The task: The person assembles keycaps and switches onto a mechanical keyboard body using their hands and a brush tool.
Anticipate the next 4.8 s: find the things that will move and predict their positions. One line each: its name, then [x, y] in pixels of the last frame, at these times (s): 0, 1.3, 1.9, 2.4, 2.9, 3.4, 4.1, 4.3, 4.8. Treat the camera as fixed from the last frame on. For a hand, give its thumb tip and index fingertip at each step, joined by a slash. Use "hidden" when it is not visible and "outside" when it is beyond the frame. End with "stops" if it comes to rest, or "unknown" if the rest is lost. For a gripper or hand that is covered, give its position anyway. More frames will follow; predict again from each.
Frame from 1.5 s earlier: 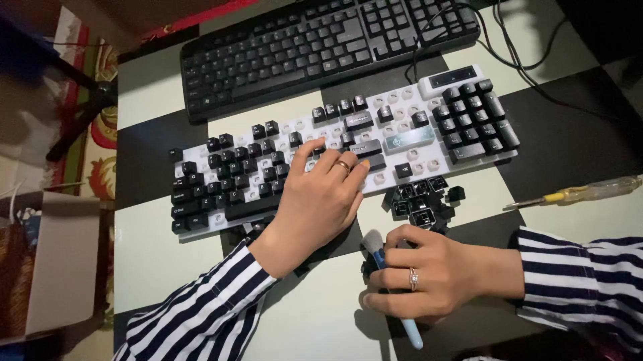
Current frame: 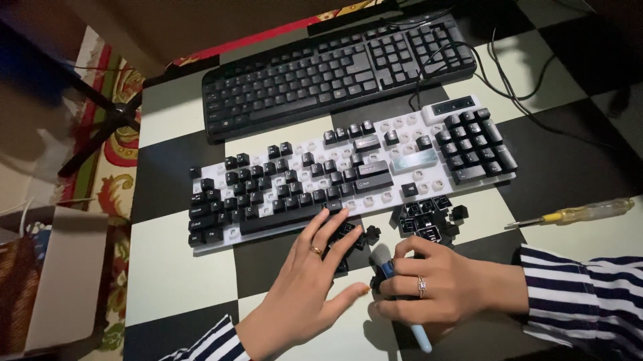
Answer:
left hand: [365, 291]/[356, 232] [357, 272]/[367, 247] [354, 270]/[349, 251] [348, 266]/[339, 257] [349, 260]/[335, 257] [348, 263]/[336, 247] [344, 261]/[353, 242] [345, 260]/[353, 245] [344, 259]/[349, 242]
right hand: [401, 323]/[377, 305] [398, 310]/[382, 298] [392, 316]/[382, 303] [400, 322]/[390, 312] [398, 317]/[385, 308] stops

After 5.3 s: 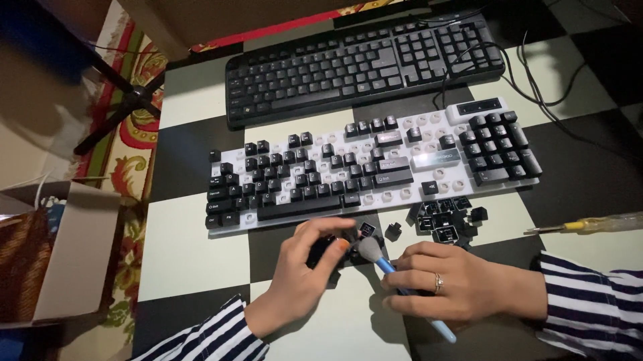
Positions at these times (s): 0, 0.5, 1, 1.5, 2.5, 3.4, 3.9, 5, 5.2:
blue-handled brush: [406, 289] [404, 282] [399, 279] [392, 278] [395, 275] [397, 272] [401, 266] [399, 277] [399, 276]
black keycap: [349, 236] [345, 227] [347, 229] [346, 230] hidden [347, 228] [349, 230] [347, 229] [334, 195]
left hand: [342, 244]/[348, 226] [339, 234]/[346, 218] [343, 239]/[351, 227] [342, 238]/[350, 223] [343, 238]/[352, 224] [341, 237]/[352, 225] [345, 241]/[352, 224] [346, 242]/[346, 225] [326, 207]/[335, 189]
right hand: [409, 311]/[389, 298] [406, 302]/[390, 295] [405, 308]/[386, 295] [407, 309]/[383, 294] [406, 302]/[383, 290] [402, 296]/[385, 285] [408, 295]/[388, 280] [409, 312]/[388, 289] [408, 300]/[388, 287]

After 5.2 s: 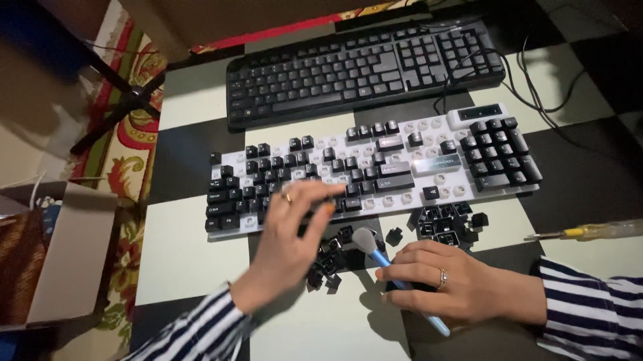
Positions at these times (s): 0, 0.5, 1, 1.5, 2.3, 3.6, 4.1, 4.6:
black keycap: [336, 199] [336, 135] [334, 131] [337, 135] hidden [333, 138] stops
left hand: [328, 211]/[338, 192] [334, 140]/[336, 130] [331, 134]/[330, 127] [333, 138]/[333, 128] [342, 171]/[341, 140] [354, 248]/[361, 223] [342, 235]/[349, 207] [348, 246]/[358, 225]
right hand: [409, 305]/[390, 292] [414, 324]/[393, 294] [407, 308]/[390, 294] [412, 307]/[391, 292] [410, 307]/[393, 291] [408, 307]/[391, 296] [405, 302]/[390, 289] [411, 312]/[390, 294]

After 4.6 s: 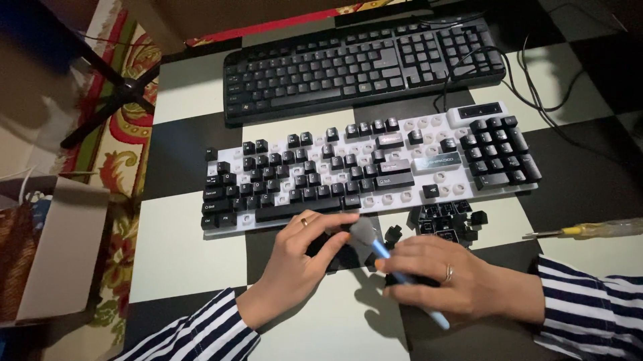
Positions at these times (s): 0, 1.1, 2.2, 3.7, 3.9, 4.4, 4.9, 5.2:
left hand: [346, 240]/[356, 220] [340, 250]/[338, 226] [332, 240]/[334, 223] [332, 236]/[335, 202] [336, 239]/[339, 204] [336, 242]/[342, 212] stops

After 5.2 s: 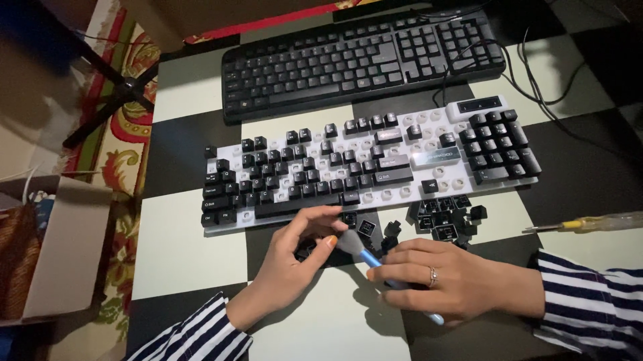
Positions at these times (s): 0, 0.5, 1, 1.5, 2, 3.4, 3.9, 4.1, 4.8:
blue-handled brush: [389, 276] [391, 277] [394, 274] [395, 267] [415, 269] [477, 241] [478, 239] [477, 238] [474, 235]
black keycap: [337, 235] [337, 237] [338, 237] [339, 236] [343, 235] [450, 117] [453, 119] [454, 119] [449, 125]
left hand: [333, 240]/[339, 211] [333, 242]/[338, 216] [332, 240]/[341, 230] [338, 249]/[344, 229] [344, 248]/[346, 223] [451, 121]/[457, 108] [454, 119]/[457, 112] [456, 116]/[456, 111] [444, 126]/[447, 118]
right hand: [419, 305]/[387, 296] [412, 303]/[388, 294] [419, 301]/[389, 291] [410, 298]/[389, 285] [424, 293]/[406, 284] [477, 259]/[468, 248] [476, 256]/[470, 246] [476, 257]/[468, 246] [475, 254]/[464, 245]

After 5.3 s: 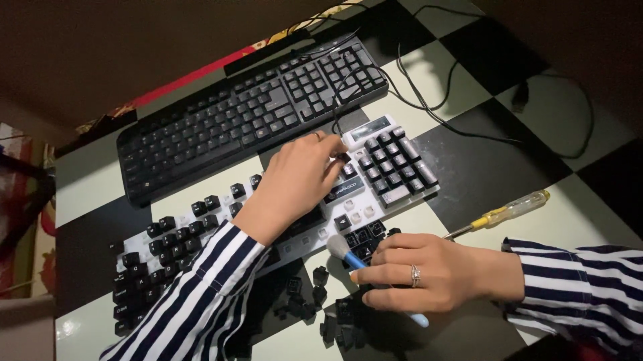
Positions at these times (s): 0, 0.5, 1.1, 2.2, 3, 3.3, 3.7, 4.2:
blue-handled brush: [376, 280] [377, 279] [420, 242] [389, 278] [365, 357] [361, 313] [345, 315] [348, 343]
pile of loose black keycaps: [367, 242] [367, 242] [367, 242] [351, 291] [310, 304] [299, 306] [298, 308] [299, 312]
left hand: [339, 164]/[340, 150] [334, 163]/[341, 157] [341, 196]/[349, 162] [334, 295]/[333, 260] [261, 304]/[260, 283] [264, 322]/[259, 287] [274, 310]/[273, 283] [284, 314]/[278, 298]
right hand: [383, 298]/[369, 293] [383, 295]/[368, 289] [399, 260]/[397, 242] [386, 297]/[368, 296] outside outside [314, 354]/outside outside

